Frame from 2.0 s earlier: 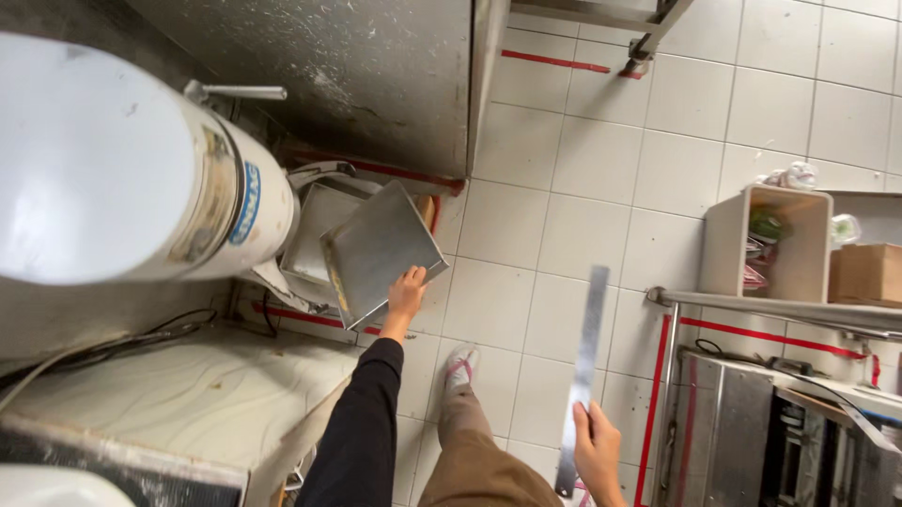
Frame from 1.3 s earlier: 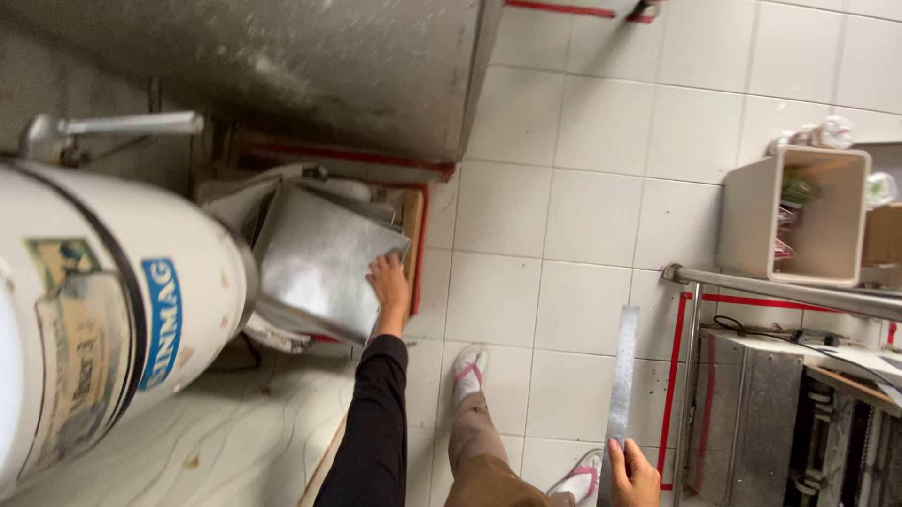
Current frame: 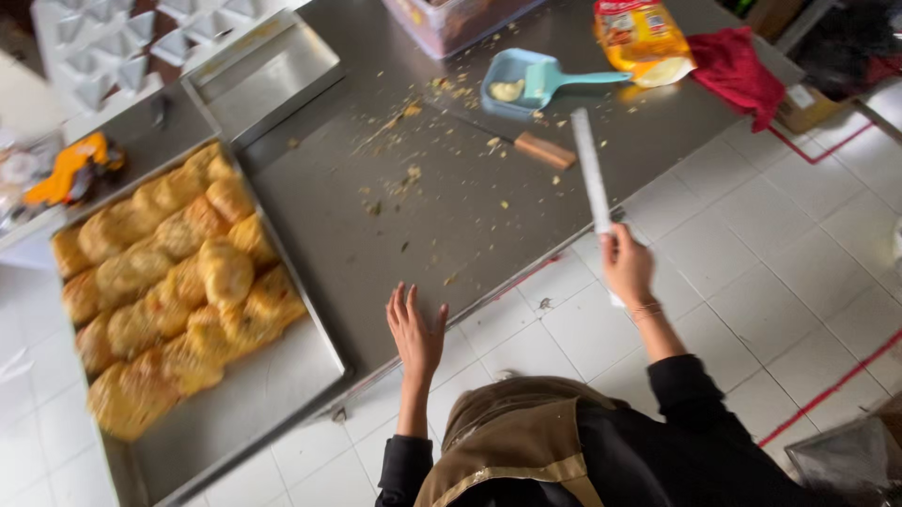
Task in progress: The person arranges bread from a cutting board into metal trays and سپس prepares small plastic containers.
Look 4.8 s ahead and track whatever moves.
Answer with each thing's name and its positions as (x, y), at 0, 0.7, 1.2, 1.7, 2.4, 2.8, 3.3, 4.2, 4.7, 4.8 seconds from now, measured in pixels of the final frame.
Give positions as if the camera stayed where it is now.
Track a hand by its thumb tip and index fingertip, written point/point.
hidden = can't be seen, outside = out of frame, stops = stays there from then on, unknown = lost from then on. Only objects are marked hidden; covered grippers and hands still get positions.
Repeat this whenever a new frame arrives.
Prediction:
flat steel ruler: (598, 204) (444, 183) (512, 173) (451, 158) (451, 154) (489, 161) (497, 114) (484, 134) (493, 131) (493, 128)
wooden-handled bread knife: (500, 134) (525, 106) (544, 105) (552, 143) (468, 90) (524, 101) (549, 80) (533, 97) stops
yellow mayonnaise pouch: (641, 35) (641, 35) (641, 35) (641, 35) (641, 35) (641, 35) (680, 67) outside stops
blue square dish: (519, 85) (519, 85) (519, 85) (519, 85) (519, 85) (519, 85) (519, 85) (519, 85) (574, 96) (570, 102)
teal pastry brush: (564, 80) (564, 80) (564, 80) (564, 80) (564, 80) (564, 80) (564, 80) (628, 87) (605, 95) (602, 101)
left hand: (446, 307)/(413, 286) (454, 227)/(458, 229) (493, 217)/(478, 219) (449, 184)/(433, 197) (460, 197)/(482, 196) (513, 182)/(511, 186) (546, 151)/(551, 157) (546, 161)/(550, 166) (555, 162)/(559, 167) (554, 160)/(559, 165)
right hand: (605, 235)/(608, 232) (563, 171)/(575, 162) (573, 198)/(581, 178) (568, 220)/(561, 198) (500, 204)/(494, 186) (534, 188)/(521, 172) (713, 53)/(722, 48) (653, 105)/(657, 92) (604, 86)/(603, 84) (598, 91)/(598, 90)

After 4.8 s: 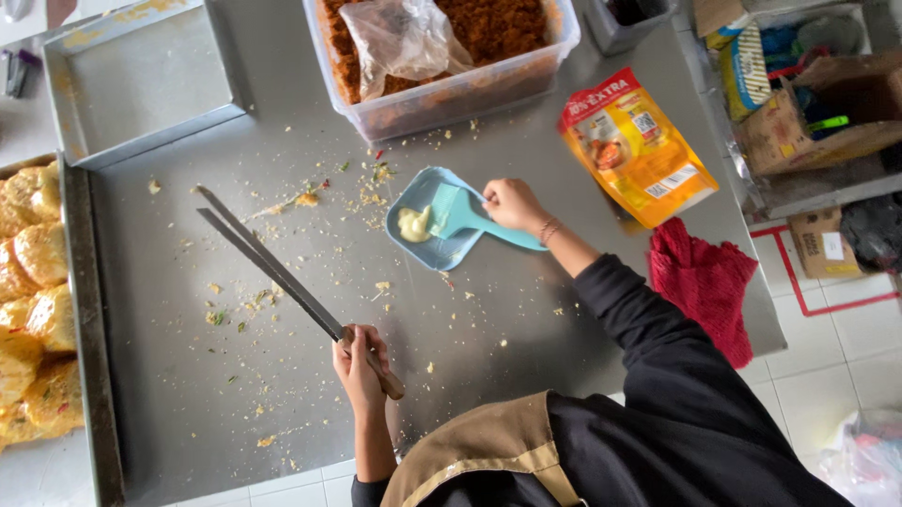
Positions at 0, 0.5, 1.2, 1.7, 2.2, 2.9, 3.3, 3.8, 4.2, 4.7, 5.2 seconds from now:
flat steel ruler: (282, 282) (327, 263) (515, 232) (486, 260) (517, 290) (536, 298) (452, 287) (535, 204) (401, 259) (548, 178) (418, 158)
wooden-handled bread knife: (299, 292) (334, 268) (536, 229) (548, 261) (637, 272) stops
blue square dish: (437, 218) (628, 256) (663, 288) stops
teal pastry brush: (479, 221) (671, 282) (695, 312) stops
left hand: (356, 329)/(363, 332) (384, 322)/(386, 324) (513, 328)/(525, 321) (505, 318)/(504, 313) (526, 335)/(528, 330) (225, 413)/(193, 411) (218, 410)/(177, 398) (230, 405)/(191, 396) (232, 397)/(193, 389) (194, 313)/(158, 294) (213, 283)/(187, 260)
right hand: (483, 203)/(485, 199) (685, 273)/(683, 265) (535, 336)/(530, 314) (552, 350)/(558, 336) (570, 342)/(570, 325) (539, 313)/(547, 287) (464, 297)/(470, 278) (535, 197)/(544, 179) (408, 262)/(407, 242) (562, 180)/(557, 172) (421, 164)/(413, 160)

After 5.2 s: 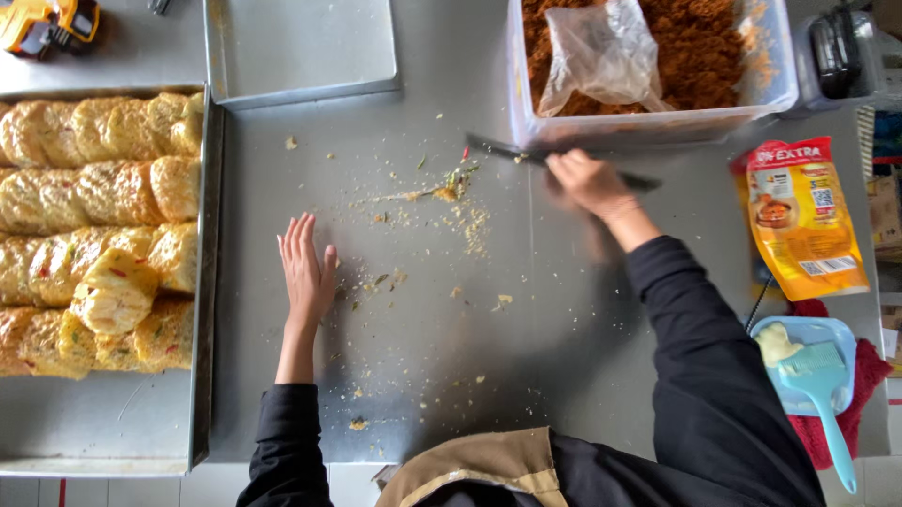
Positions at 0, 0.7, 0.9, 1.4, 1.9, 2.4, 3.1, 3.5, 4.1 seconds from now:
flat steel ruler: (561, 163) (479, 132) (403, 204) (336, 165) (349, 200) (451, 241) (598, 300) (465, 339) (484, 372)
bread crumbs: (437, 218) (437, 218) (437, 218) (437, 218) (437, 218) (437, 218) (430, 331) (413, 351) (413, 351)
left hand: (332, 245)/(310, 216) (382, 276)/(358, 237) (304, 270)/(285, 238) (380, 275)/(384, 265) (194, 495)/(211, 461) (177, 488)/(194, 445) (436, 340)/(405, 292) (359, 412)/(317, 360) (388, 325)/(349, 285)
right hand: (562, 170)/(557, 164) (484, 117)/(487, 128) (417, 199)/(407, 191) (354, 164)/(343, 164) (368, 188)/(358, 191) (529, 260)/(513, 259) (611, 321)/(611, 307) (485, 346)/(486, 337) (492, 365)/(501, 362)

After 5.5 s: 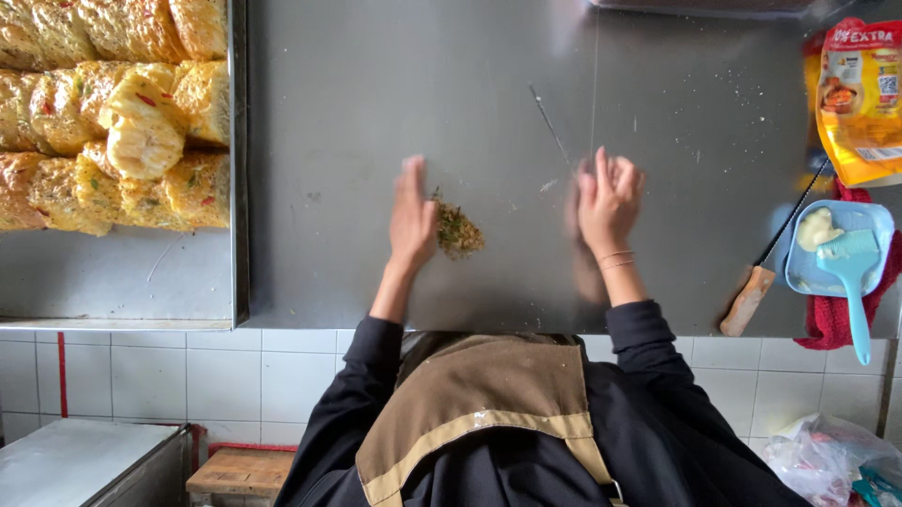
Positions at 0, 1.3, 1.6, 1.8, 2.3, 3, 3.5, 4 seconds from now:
flat steel ruler: (569, 166) (563, 196) stops
bread crumbs: (455, 230) (383, 175) (171, 191) (51, 147) hidden hidden (412, 240) (464, 258)
left hand: (425, 197)/(404, 161) (159, 386)/(141, 372) (125, 395)/(106, 383) (116, 412)/(97, 401) (120, 435)/(103, 427) (83, 378)/(52, 358) (322, 228)/(295, 187) (460, 282)/(460, 225)
right hand: (585, 179)/(590, 163) (358, 147)/(370, 158) (130, 177)/(133, 180) outside/(1, 148) outside/(15, 66) (79, 19)/outside (446, 274)/(493, 250) (500, 251)/(532, 209)

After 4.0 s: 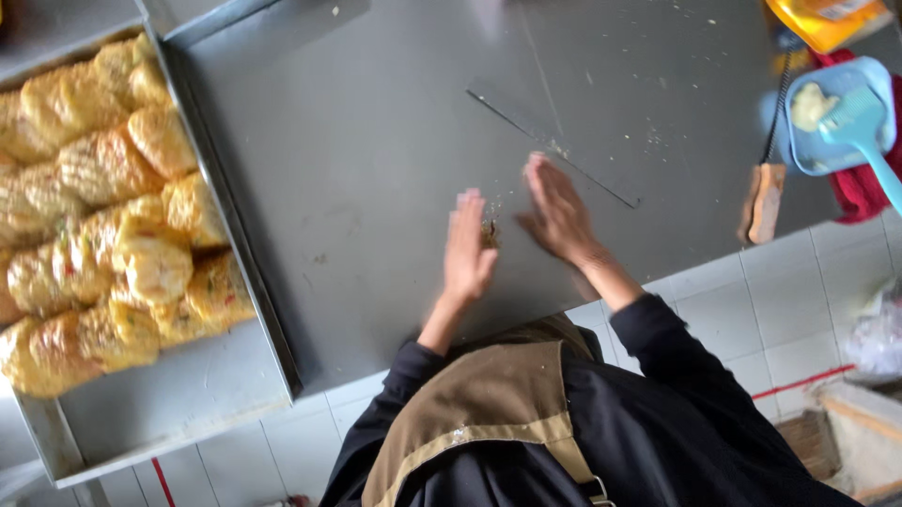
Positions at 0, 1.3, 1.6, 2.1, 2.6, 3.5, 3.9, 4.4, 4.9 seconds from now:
bread crumbs: (490, 230) (497, 257) (504, 270) (514, 288) (523, 302) hidden hidden hidden hidden
left hand: (495, 249)/(476, 200) (493, 246)/(495, 207) (537, 275)/(560, 279) (562, 309)/(577, 327) (506, 274)/(518, 255) (272, 389)/(298, 363) (133, 461)/(145, 433) (112, 454)/(105, 434) (13, 209)/(75, 177)
right hand: (522, 210)/(537, 160) (616, 294)/(599, 317) (528, 294)/(501, 288) (533, 285)/(523, 281) (536, 289)/(533, 278) (489, 213)/(500, 247) outside/(67, 90) (72, 43)/(95, 42) (26, 165)/(45, 193)

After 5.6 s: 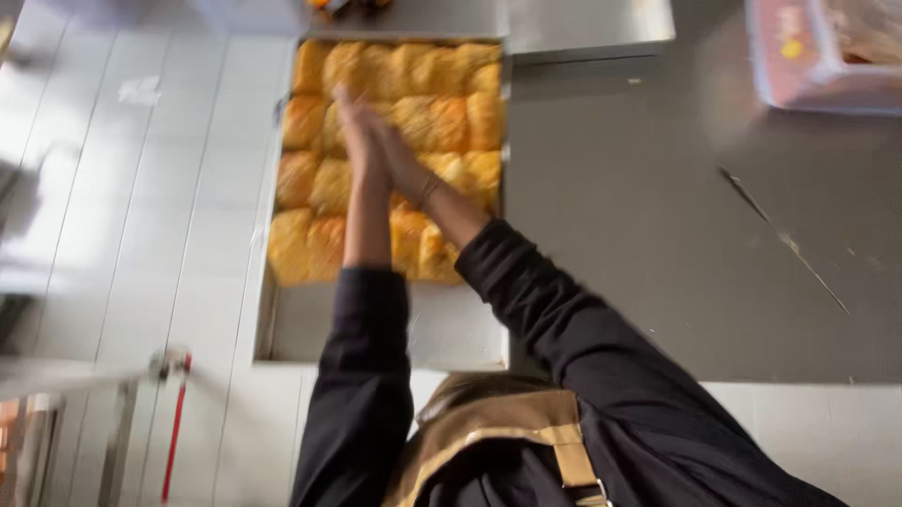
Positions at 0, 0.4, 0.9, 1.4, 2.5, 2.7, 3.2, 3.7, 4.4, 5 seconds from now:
flat steel ruler: (785, 239) (798, 243) (827, 286) outside stops
left hand: (330, 102)/(334, 100) (482, 197)/(469, 171) (848, 263)/(832, 231) outside outside outside outside outside outside outside
right hand: (390, 86)/(402, 84) (758, 220)/(791, 208) (824, 331)/(841, 313) outside outside outside outside outside outside outside

